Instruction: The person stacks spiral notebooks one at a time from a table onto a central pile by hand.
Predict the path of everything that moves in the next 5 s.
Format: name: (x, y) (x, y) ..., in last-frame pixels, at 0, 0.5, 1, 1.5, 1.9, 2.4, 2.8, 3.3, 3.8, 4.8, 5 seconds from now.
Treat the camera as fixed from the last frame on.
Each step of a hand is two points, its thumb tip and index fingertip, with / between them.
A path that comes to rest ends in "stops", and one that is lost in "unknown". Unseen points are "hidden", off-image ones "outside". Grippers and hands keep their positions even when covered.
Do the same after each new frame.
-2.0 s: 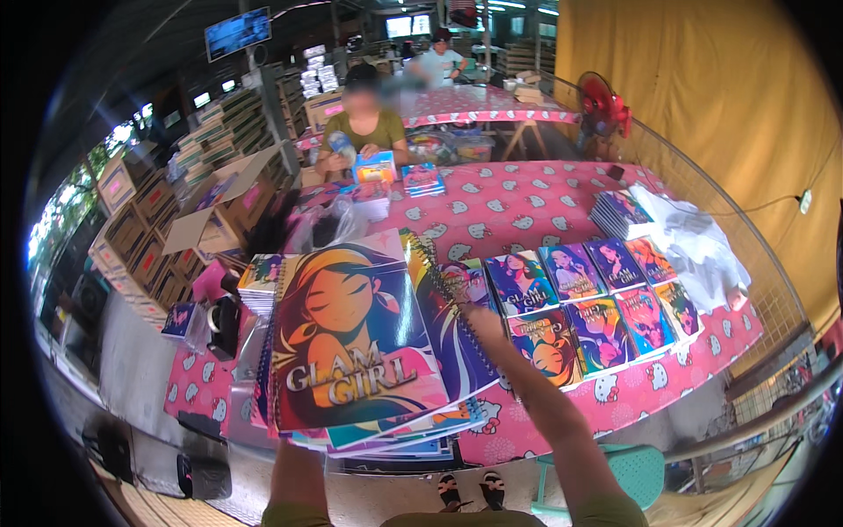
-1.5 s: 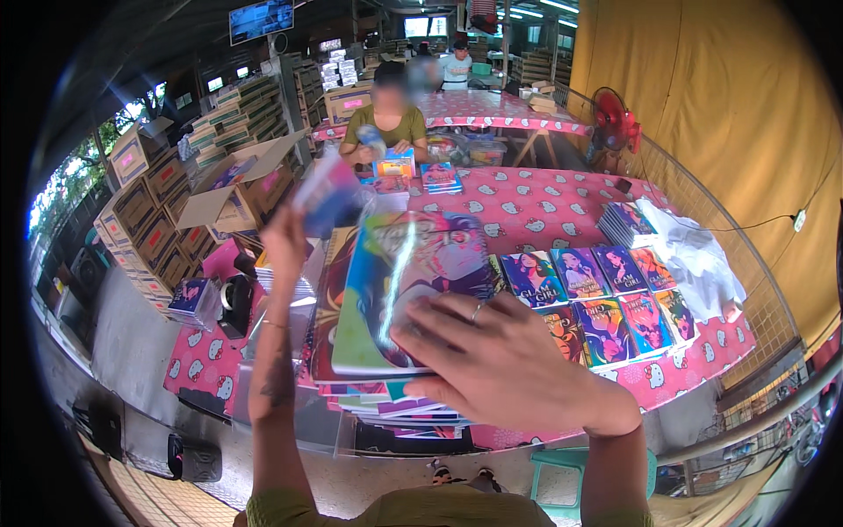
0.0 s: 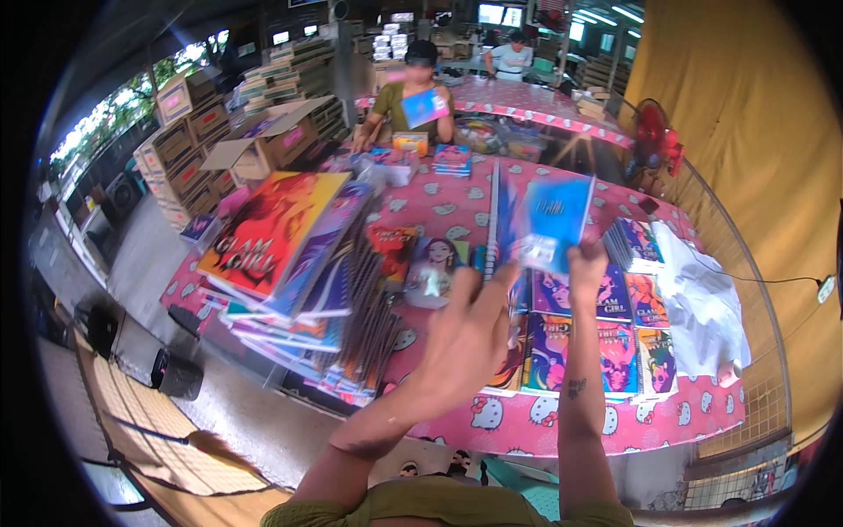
teal Glam Girl notebook: (498, 224) (289, 222) (262, 230) (262, 230) (262, 230) hidden hidden hidden hidden hidden hidden
lilac Glam Girl notebook: (553, 224) (338, 249) hidden hidden hidden hidden hidden hidden hidden hidden hidden
navy and pink notebook: (609, 292) (609, 292) (595, 287) (581, 234) (341, 410) (274, 227) (274, 227) (274, 227) hidden hidden hidden
orange and pink notebook: (645, 298) (645, 298) (645, 298) (651, 279) (594, 134) (332, 242) hidden hidden hidden hidden hidden
pink and blue notebook: (616, 356) (616, 356) (616, 356) (616, 356) (616, 356) (616, 356) (616, 356) (614, 356) (229, 203) (207, 222) (207, 222)
yellow and dark purple notebook: (656, 360) (656, 360) (656, 360) (656, 360) (656, 360) (656, 360) (655, 354) (679, 333) (271, 239) (259, 271) (259, 271)
Glam Girl notebook with orange face: (507, 358) (507, 358) (507, 358) (507, 358) (507, 358) (507, 358) (507, 358) (507, 358) (507, 358) (530, 437) (181, 419)
purple and yellow notebook: (549, 352) (549, 352) (549, 352) (549, 352) (549, 352) (549, 352) (549, 352) (549, 352) (549, 352) (654, 261) (548, 53)
left hand: (488, 307)/(495, 256) (217, 240)/(216, 212) (555, 300)/(546, 277) (562, 276)/(573, 251) (281, 457)/(279, 414) (241, 217)/(224, 177) (583, 392)/(596, 372) (536, 365)/(539, 331) (217, 112)/(228, 77) (442, 411)/(453, 382) (82, 352)/(78, 301)
right hand: (570, 245)/(572, 234) (397, 211)/(374, 196) (570, 301)/(579, 293) (650, 289)/(653, 284) (588, 192)/(583, 183) (481, 286)/(472, 254) (626, 355)/(639, 343) (682, 342)/(694, 318) (330, 232)/(347, 184) (677, 326)/(672, 310) (554, 202)/(566, 162)

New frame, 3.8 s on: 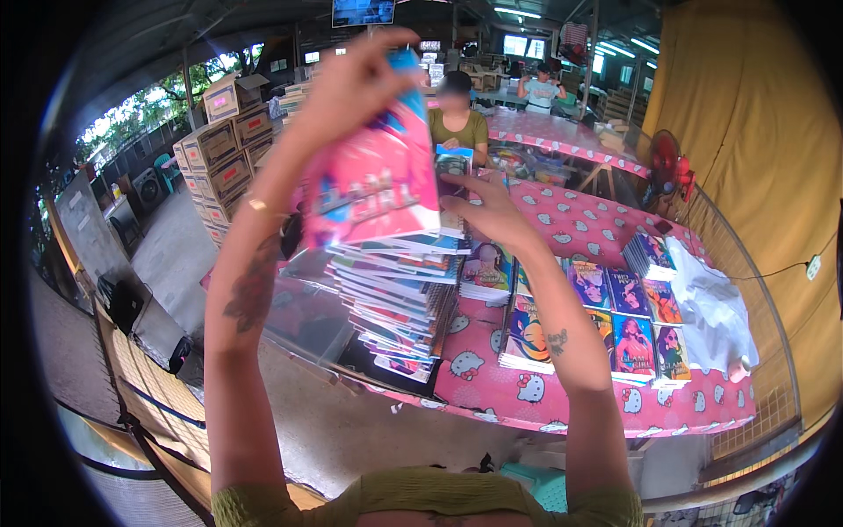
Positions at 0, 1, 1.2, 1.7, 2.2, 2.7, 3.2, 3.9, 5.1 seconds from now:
pink and blue notebook: (375, 165) (340, 180) (340, 180) (340, 180) (340, 180) (340, 180) hidden hidden hidden
Glam Girl notebook with orange face: (527, 332) (588, 360) (398, 263) (412, 191) (418, 261) (418, 261) hidden hidden hidden
purple and yellow notebook: (599, 336) (662, 236) (604, 104) (459, 150) (459, 150) hidden hidden hidden hidden
green and purple notebook: (487, 267) (487, 267) (487, 267) (487, 267) (520, 226) (447, 193) (493, 199) hidden hidden
red and yellow notebook: hidden hidden hidden hidden hidden (313, 126) (383, 178) (387, 167) (387, 167)
left hand: (408, 94)/(402, 74) (535, 322)/(537, 307) (292, 199)/(284, 167) (392, 130)/(405, 106) (375, 268)/(370, 261) (290, 134)/(287, 127) (417, 138)/(432, 117) (319, 147)/(361, 136) (302, 197)/(344, 164)
right hand: (448, 200)/(454, 172) (682, 275)/(678, 268) (607, 170)/(612, 152) (510, 221)/(515, 209) (528, 246)/(530, 240) (490, 148)/(490, 138) (499, 143)/(495, 139) (471, 159)/(465, 139) (455, 191)/(456, 152)

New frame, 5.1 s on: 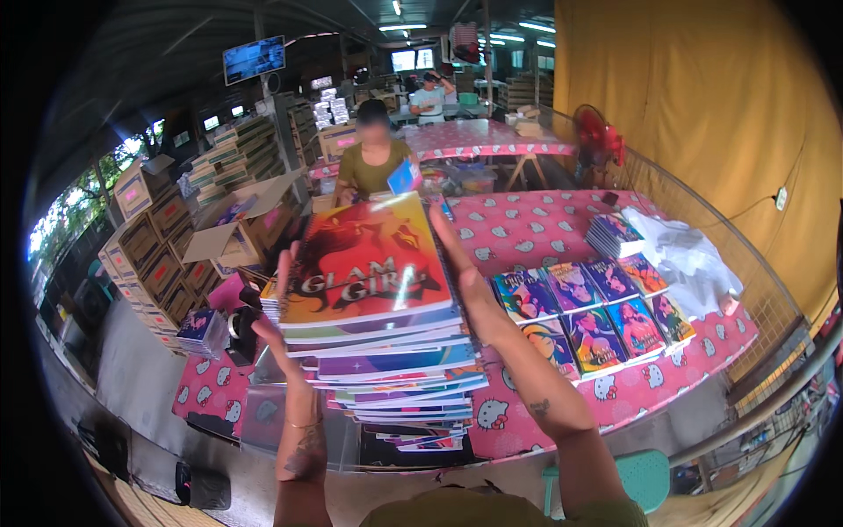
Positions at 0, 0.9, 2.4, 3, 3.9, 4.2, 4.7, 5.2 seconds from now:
teal Glam Girl notebook: (526, 294) (524, 298) (394, 255) (370, 250) (370, 250) (370, 250) hidden hidden
lilac Glam Girl notebook: (573, 285) (563, 293) hidden (504, 245) hidden hidden hidden hidden
navy and pink notebook: (610, 278) (610, 278) (610, 278) (610, 278) (571, 312) (600, 273) (626, 260) (369, 237)
orange and pink notebook: (643, 273) (643, 273) (643, 273) (643, 273) (634, 279) (647, 253) (630, 154) (422, 225)
left hand: (263, 326)/(296, 258) (523, 313)/(505, 309) (356, 204)/(339, 164) outside/(309, 484) (573, 306)/(561, 285) (592, 285)/(589, 272) (519, 402)/(473, 410) (278, 226)/(246, 189)
right hand: (476, 273)/(440, 210) (565, 310)/(580, 287) (425, 249)/(404, 221) (527, 278)/(531, 260) (640, 287)/(653, 269) (659, 263)/(665, 253) (649, 185)/(649, 152) (480, 215)/(470, 194)

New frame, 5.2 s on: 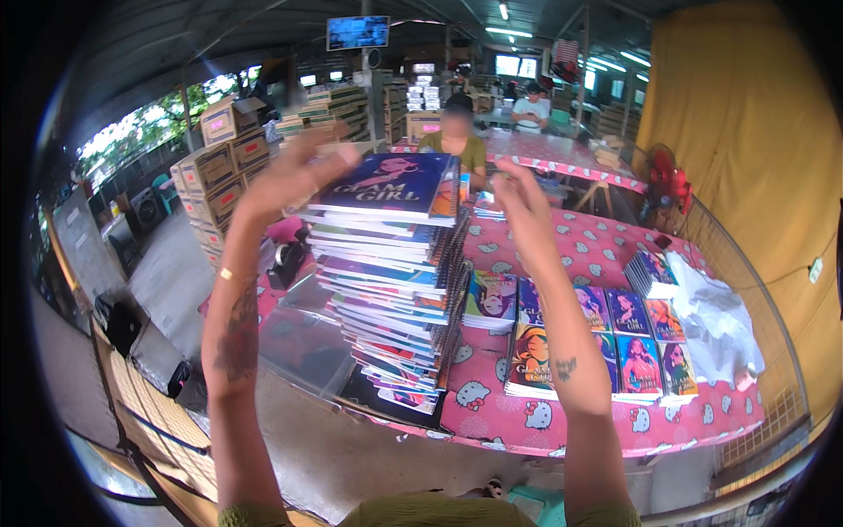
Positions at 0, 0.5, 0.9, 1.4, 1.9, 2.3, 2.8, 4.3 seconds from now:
pink and blue notebook: (639, 365) (639, 365) (645, 363) (343, 88) (395, 179) (395, 179) hidden hidden
yellow and dark purple notebook: (678, 369) (678, 369) (679, 365) (629, 122) (500, 156) (439, 177) hidden hidden
Glam Girl notebook with orange face: (531, 356) (531, 356) (531, 356) (531, 356) (531, 356) (538, 360) (433, 228) (417, 164)
purple and yellow notebook: (601, 359) (601, 359) (601, 359) (601, 359) (596, 361) (593, 363) (621, 292) (470, 172)
green and purple notebook: (491, 295) (491, 295) (491, 295) (491, 295) (491, 295) (491, 295) hidden (473, 91)
left hand: (338, 154)/(326, 130) (619, 403)/(633, 369) (641, 379)/(651, 370) (415, 82)/(366, 17) (401, 299)/(394, 212) (533, 395)/(540, 378) (307, 314)/(298, 289) (347, 256)/(350, 258)
right hand: (492, 190)/(494, 176) (648, 365)/(657, 357) (667, 371)/(669, 363) (632, 174)/(636, 157) (559, 273)/(562, 255) (568, 370)/(591, 355) (653, 301)/(664, 285) (476, 130)/(482, 107)

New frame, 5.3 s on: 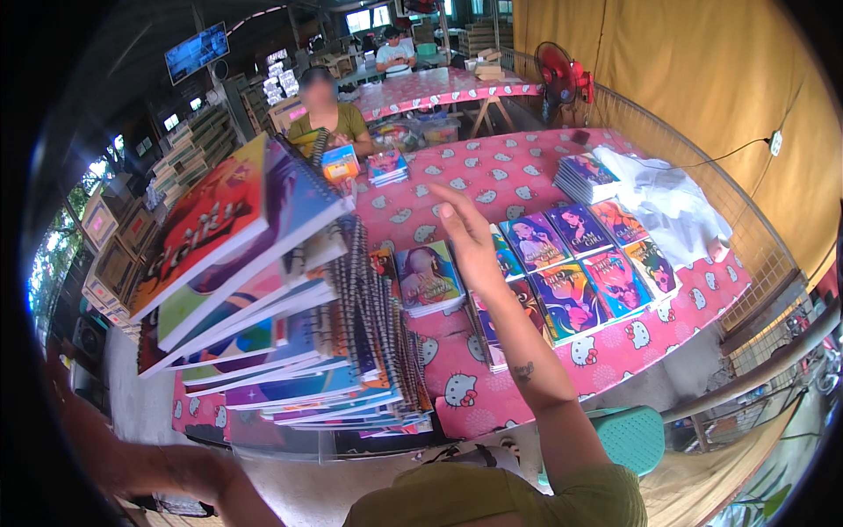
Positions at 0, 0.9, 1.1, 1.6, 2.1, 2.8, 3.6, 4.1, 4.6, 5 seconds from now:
teal Glam Girl notebook: hidden (448, 253) (489, 249) hidden (195, 221) (195, 221) (195, 221) hidden hidden hidden
lilac Glam Girl notebook: (535, 241) (505, 241) (517, 203) (228, 212) hidden hidden hidden hidden hidden hidden
navy and pink notebook: (580, 228) (580, 228) (580, 228) (580, 228) (580, 228) (551, 241) (472, 392) (203, 181) (198, 194) hidden
orange and pink notebook: (618, 220) (618, 220) (618, 220) (618, 220) (618, 220) (626, 220) (576, 77) (303, 133) (302, 131) hidden
bundle of spiral notebooks: hidden hidden hidden hidden hidden hidden hidden hidden (220, 242) (200, 220)
left hand: (339, 505)/(369, 468) (466, 258)/(457, 254) (512, 259)/(499, 233) unknown
right hand: (444, 210)/(431, 191) (516, 241)/(518, 229) (546, 193)/(545, 180) (320, 143)/(273, 123) (544, 235)/(548, 219) (607, 238)/(610, 228) (578, 125)/(569, 113) (349, 183)/(289, 110) (349, 197)/(290, 112) (295, 184)/(298, 64)

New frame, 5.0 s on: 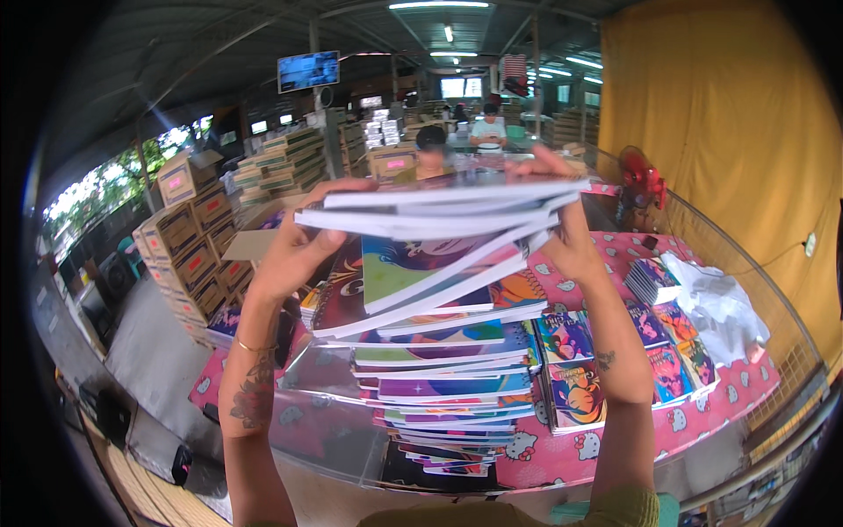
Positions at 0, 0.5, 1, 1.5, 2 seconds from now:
bundle of spiral notebooks: (435, 231) (437, 225) (425, 140) (415, 119) (216, 207)
left hand: (351, 234)/(366, 188) (337, 291)/(360, 179) (362, 215)/(368, 174) (401, 153)/(379, 105) (168, 196)/(185, 174)
right hand: (524, 235)/(535, 151) (548, 170)/(548, 119) (547, 95)/(521, 100) (541, 23)/(521, 36) unknown

